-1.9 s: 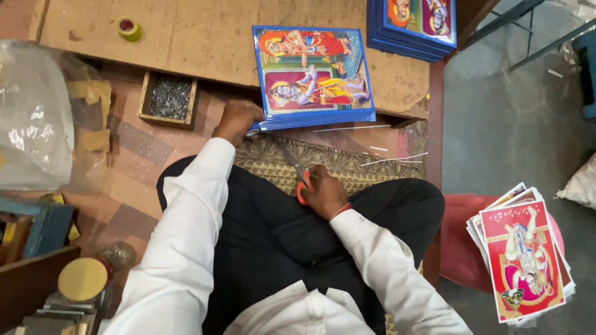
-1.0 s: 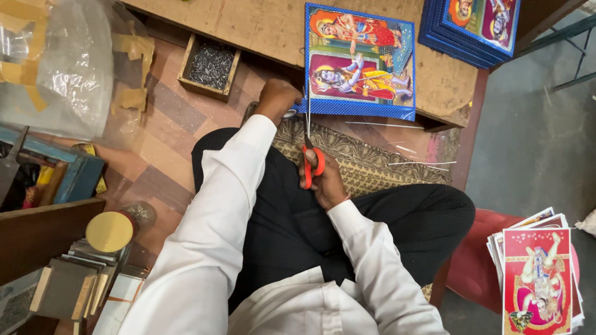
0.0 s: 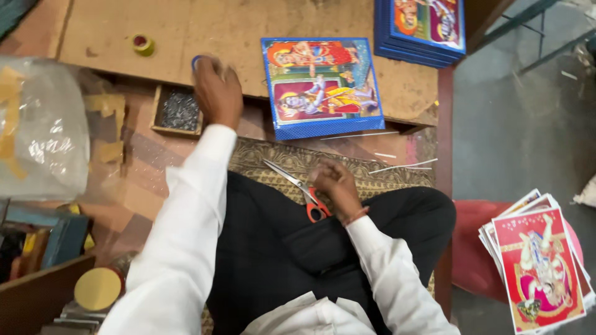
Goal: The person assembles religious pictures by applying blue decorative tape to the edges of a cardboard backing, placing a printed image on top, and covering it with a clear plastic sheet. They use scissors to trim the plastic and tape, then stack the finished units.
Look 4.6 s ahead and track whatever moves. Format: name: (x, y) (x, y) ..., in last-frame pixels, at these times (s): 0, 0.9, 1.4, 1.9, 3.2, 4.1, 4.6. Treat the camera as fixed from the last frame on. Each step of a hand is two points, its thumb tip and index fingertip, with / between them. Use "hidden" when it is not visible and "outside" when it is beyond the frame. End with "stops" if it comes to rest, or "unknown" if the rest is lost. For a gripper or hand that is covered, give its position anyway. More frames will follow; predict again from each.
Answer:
blue-edged Shiva and Parvati picture board: (322, 87) (339, 82) (314, 122) (324, 121) (323, 125) (317, 124) (320, 119)
left hand: (235, 74)/(220, 66) (289, 110)/(242, 78) (282, 108)/(271, 95) (276, 97)/(274, 87) (281, 91)/(276, 104) (278, 90)/(275, 100) (277, 89)/(271, 104)
right hand: (318, 179)/(319, 162) (369, 128)/(369, 115) (350, 118)/(341, 108) (388, 128)/(388, 118) (369, 109)/(386, 90) (330, 98)/(342, 79) (330, 136)/(332, 110)

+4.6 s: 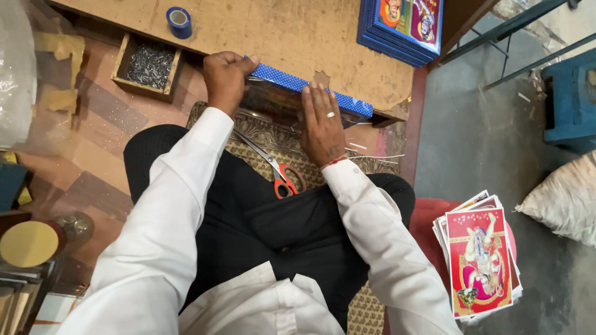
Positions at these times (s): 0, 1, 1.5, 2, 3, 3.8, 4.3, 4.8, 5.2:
blue-edged Shiva and Parvati picture board: (296, 95) (315, 108) (320, 105) (298, 102) (304, 90) (321, 147) (338, 166) (336, 161) (332, 160)
left hand: (256, 58)/(248, 73) (254, 63)/(250, 65) (245, 81)/(256, 75) (252, 81)/(245, 71) (252, 27)/(250, 22) (301, 56)/(297, 28) (272, 89)/(273, 85) (291, 133)/(294, 121) (276, 134)/(280, 123)
right hand: (305, 114)/(310, 87) (270, 88)/(268, 76) (279, 92)/(274, 79) (353, 114)/(357, 109) (387, 88)/(375, 89) (407, 134)/(395, 131) (440, 144)/(430, 143) (447, 146)/(448, 123) (399, 164)/(429, 152)

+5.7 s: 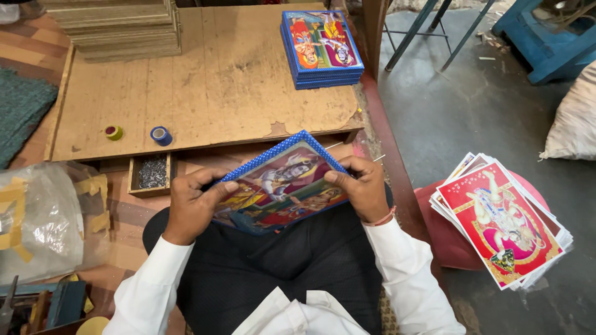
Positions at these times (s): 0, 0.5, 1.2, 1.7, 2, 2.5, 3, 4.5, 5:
blue-edged Shiva and Parvati picture board: (282, 186) (276, 151) (299, 173) (302, 118) (322, 41) (323, 38) (325, 42) (331, 57) (333, 58)
left hand: (233, 184)/(233, 177) (225, 156)/(225, 152) (260, 152)/(272, 137) (264, 159)/(263, 141) (298, 82)/(293, 61) (308, 65)/(296, 43) (308, 81)/(303, 63) unknown
right hand: (325, 173)/(327, 168) (355, 155)/(347, 148) (295, 191)/(280, 190) (356, 149)/(348, 141) (366, 74)/(366, 66) (355, 63)/(363, 53) (354, 78)/(363, 60) (347, 68)/(358, 63) (351, 77)/(358, 60)

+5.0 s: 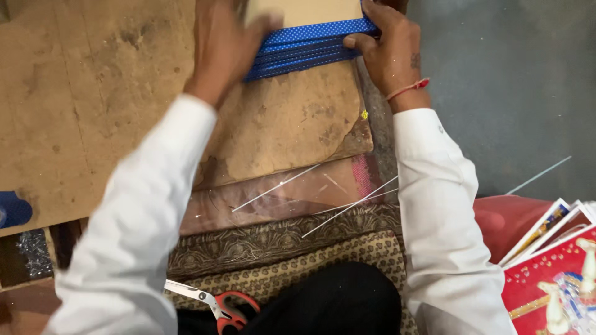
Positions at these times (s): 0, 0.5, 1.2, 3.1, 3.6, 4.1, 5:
blue-edged Shiva and Parvati picture board: (309, 13) (302, 6) outside outside stops
left hand: (270, 31)/(243, 7) (262, 60)/(229, 11) (258, 24)/(249, 32) outside unknown
right hand: (350, 38)/(365, 1) (357, 42)/outside outside/(363, 6) (201, 242)/(201, 225) (195, 253)/(197, 237) (200, 237)/(198, 223) (237, 178)/(233, 156)

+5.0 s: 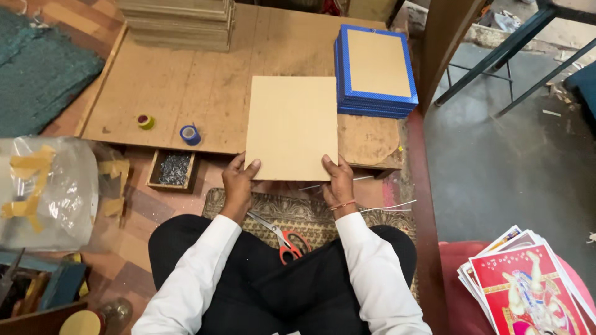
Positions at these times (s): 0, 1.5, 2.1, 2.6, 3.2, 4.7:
plain cardboard backing sheet: (292, 128) (283, 152) (284, 155) (283, 149) (284, 129) (284, 129)
red Hanuman print: (529, 298) (529, 298) (529, 298) (529, 298) hidden (523, 309)
left hand: (256, 159)/(252, 147) (239, 178)/(241, 178) (237, 176)/(241, 176) (238, 172)/(245, 171) (285, 190)/(300, 196) (384, 246)/(386, 234)
right hand: (325, 156)/(322, 147) (311, 158)/(320, 159) (340, 168)/(336, 170) (316, 176)/(314, 173) (312, 196)/(306, 192) (479, 317)/(491, 307)

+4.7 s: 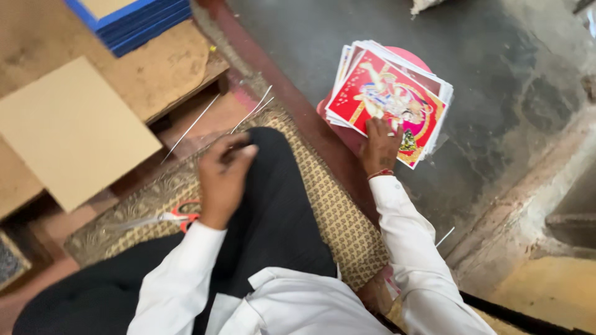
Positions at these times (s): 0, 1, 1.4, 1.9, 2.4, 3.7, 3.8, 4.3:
red Hanuman print: (387, 107) outside (316, 22) (42, 104) (56, 140) (61, 135) (62, 135) (52, 138)
left hand: (249, 153)/(244, 142) (345, 14)/(347, 5) (230, 24)/(229, 22) (87, 153)/(60, 151) (129, 190)/(112, 191) (101, 194)/(44, 180) (99, 195)/(46, 180) (107, 192)/(61, 182)
right hand: (367, 138)/(368, 125) (322, 86)/(333, 81) (276, 101)/(282, 94) (167, 147)/(165, 132) (169, 150)/(163, 128) (172, 149)/(169, 128) (172, 149)/(169, 128) (164, 152)/(161, 132)

